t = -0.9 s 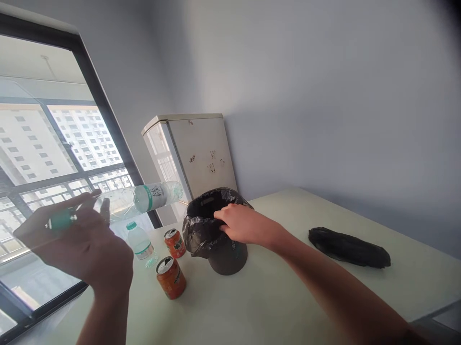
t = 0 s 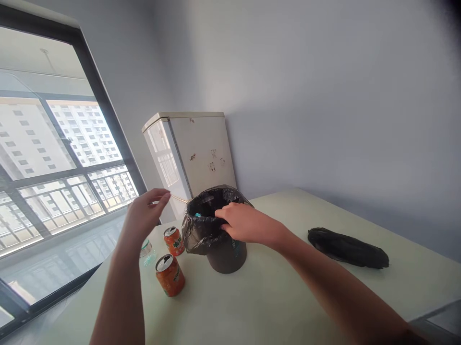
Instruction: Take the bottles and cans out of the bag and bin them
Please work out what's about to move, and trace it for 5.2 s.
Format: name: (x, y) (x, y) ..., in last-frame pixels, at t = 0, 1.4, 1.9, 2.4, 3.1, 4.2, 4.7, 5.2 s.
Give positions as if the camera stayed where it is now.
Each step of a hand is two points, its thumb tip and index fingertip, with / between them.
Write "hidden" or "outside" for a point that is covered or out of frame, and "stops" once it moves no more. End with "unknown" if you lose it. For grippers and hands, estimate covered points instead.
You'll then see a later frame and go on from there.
clear plastic bottle with green cap: (146, 251) (116, 181) (208, 211) (204, 209) (213, 206) (215, 211) hidden hidden
orange soda can: (174, 241) (174, 241) (174, 241) (174, 241) (174, 241) (177, 240) (178, 243) (173, 220)
left hand: (170, 195)/(170, 195) (84, 192)/(67, 176) (197, 209)/(203, 201) (182, 199)/(186, 197) (181, 214)/(180, 211) (176, 240)/(182, 226) (178, 241)/(182, 234) (174, 218)/(177, 211)
right hand: (225, 226)/(226, 229) (226, 225)/(227, 230) (226, 225)/(226, 229) (227, 225)/(225, 228) (228, 224)/(226, 228) (213, 215)/(209, 210) (219, 199)/(220, 200) (218, 205)/(228, 214)

